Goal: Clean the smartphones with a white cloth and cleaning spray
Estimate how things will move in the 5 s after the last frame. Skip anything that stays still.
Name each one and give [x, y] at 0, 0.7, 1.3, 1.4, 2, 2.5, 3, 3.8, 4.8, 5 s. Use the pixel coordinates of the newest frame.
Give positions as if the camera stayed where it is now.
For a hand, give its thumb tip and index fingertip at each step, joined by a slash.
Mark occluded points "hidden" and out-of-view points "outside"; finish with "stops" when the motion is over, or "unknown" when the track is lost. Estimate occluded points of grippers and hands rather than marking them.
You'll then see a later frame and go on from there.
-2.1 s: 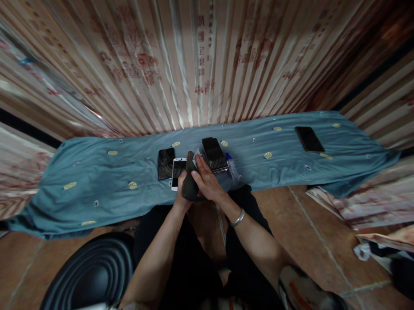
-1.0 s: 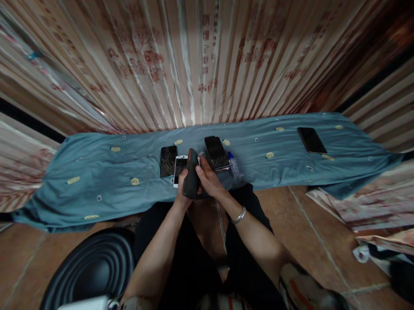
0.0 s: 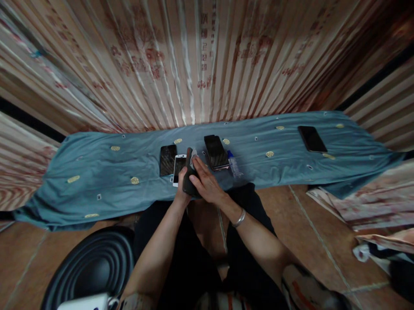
dark teal smartphone: [190, 172] [192, 180] [199, 180] [199, 178] [194, 174] [195, 173] [194, 173] [186, 171] [186, 169] [188, 168]
translucent gray phone case: [189, 175] [191, 182] [198, 183] [198, 181] [194, 176] [195, 175] [194, 174] [186, 172] [186, 169] [188, 168]
white cloth: [194, 158] [192, 156] [201, 155] [203, 155] [198, 160] [198, 161] [198, 160] [192, 163] [193, 167] [195, 165]
left hand: [185, 166]/[193, 163] [189, 167]/[194, 165] [198, 170]/[203, 181] [197, 170]/[203, 181] [191, 168]/[198, 169] [194, 170]/[198, 172] [194, 170]/[197, 173] [185, 166]/[192, 166] [185, 166]/[189, 165] [189, 167]/[193, 165]
right hand: [189, 176]/[191, 158] [190, 178]/[187, 160] [200, 162]/[201, 147] [201, 161]/[201, 149] [196, 166]/[195, 156] [195, 168]/[194, 157] [194, 169]/[193, 159] [191, 180]/[187, 167] [196, 174]/[188, 168] [200, 169]/[191, 166]

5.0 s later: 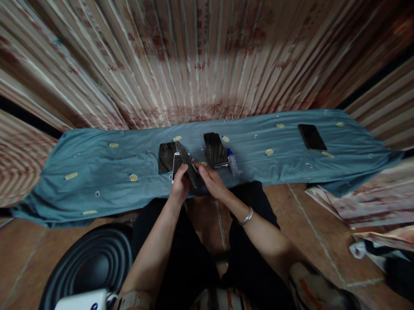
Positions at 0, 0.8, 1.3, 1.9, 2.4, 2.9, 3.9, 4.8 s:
dark teal smartphone: [186, 165] [179, 162] [186, 163] [184, 161] [182, 160] [181, 161] [189, 163] [204, 157]
left hand: [187, 164]/[192, 163] [174, 159]/[183, 159] [187, 162]/[189, 162] [189, 161]/[187, 160] [178, 155]/[188, 156] [169, 156]/[185, 157] [186, 159]/[193, 160] [200, 166]/[195, 159]
right hand: [199, 167]/[190, 163] [201, 172]/[189, 171] [201, 174]/[189, 166] [199, 178]/[189, 168] [190, 192]/[188, 165] [185, 191]/[189, 163] [194, 183]/[190, 164] [201, 166]/[203, 174]

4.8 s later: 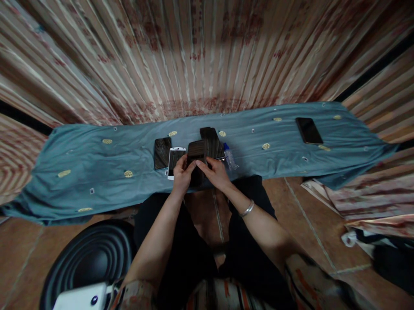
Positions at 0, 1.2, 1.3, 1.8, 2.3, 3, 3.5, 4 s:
dark teal smartphone: [199, 152] [199, 172] [199, 172] [200, 174] [200, 172] [202, 174] [207, 173] [193, 160]
translucent gray phone case: hidden [208, 174] [208, 174] [209, 175] [210, 173] [211, 175] [216, 174] [204, 158]
left hand: [196, 161]/[191, 155] [198, 164]/[198, 159] [198, 164]/[198, 159] [201, 165]/[199, 163] [201, 163]/[199, 162] [204, 165]/[202, 163] [209, 164]/[207, 161] [193, 152]/[189, 150]
right hand: [196, 162]/[199, 169] [208, 151]/[208, 161] [210, 150]/[207, 159] [211, 150]/[205, 157] [212, 150]/[209, 160] [213, 150]/[212, 164] [219, 147]/[214, 162] [202, 175]/[211, 182]

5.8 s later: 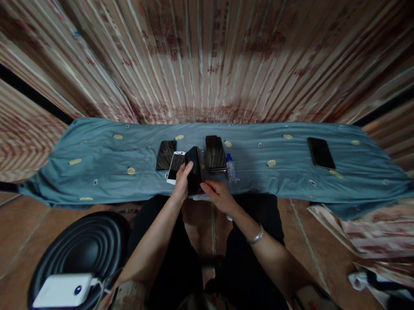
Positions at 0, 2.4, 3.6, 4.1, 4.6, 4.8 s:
dark teal smartphone: hidden [182, 175] [164, 173] [166, 173] [178, 176] [179, 175]
translucent gray phone case: [202, 167] [203, 162] [187, 169] [196, 171] stops
right hand: [200, 185]/[206, 195] [221, 166]/[222, 175] [203, 177]/[202, 185] [210, 179]/[211, 187] stops

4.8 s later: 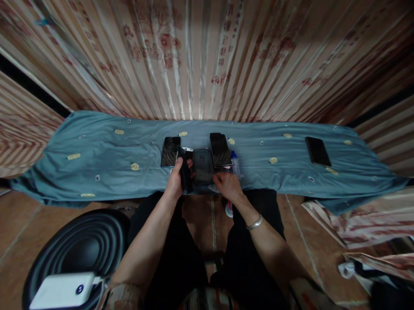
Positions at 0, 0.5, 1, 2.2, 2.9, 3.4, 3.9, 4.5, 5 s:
dark teal smartphone: [185, 171] [187, 170] [199, 177] [200, 178] [199, 177] [194, 175] [194, 175] [198, 183] [198, 185]
white cloth: [214, 188] [220, 172] [206, 159] [203, 159] [204, 159] [200, 162] stops
left hand: [181, 158]/[189, 159] [177, 157]/[195, 157] [192, 161]/[205, 160] [193, 161]/[203, 157] [194, 161]/[203, 158] [188, 160]/[202, 159] [185, 159]/[200, 157] [191, 162]/[201, 157] [190, 160]/[201, 157]
right hand: [214, 176]/[215, 184] [223, 164]/[222, 173] [204, 173]/[201, 159] [202, 172]/[201, 155] [203, 171]/[202, 155] [198, 176]/[197, 160] [197, 179]/[194, 164] [199, 176]/[194, 161] [198, 179]/[191, 165]

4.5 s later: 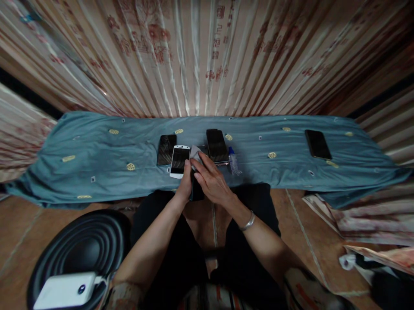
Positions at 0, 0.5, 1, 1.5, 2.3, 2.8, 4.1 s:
dark teal smartphone: [195, 181] [195, 183] [197, 181] [196, 175] [189, 171] [184, 168] [184, 165]
white cloth: [195, 155] [194, 158] [198, 155] [203, 155] [196, 162] [193, 170] [182, 178]
left hand: [187, 160]/[198, 154] [186, 158]/[198, 155] [193, 160]/[199, 153] [189, 158]/[201, 155] [179, 156]/[193, 155] [173, 154]/[189, 152] [173, 154]/[190, 156]
right hand: [195, 174]/[189, 159] [194, 177]/[187, 163] [199, 169]/[197, 152] [200, 168]/[200, 153] [195, 176]/[192, 162] [196, 176]/[190, 167] [184, 194]/[176, 185]

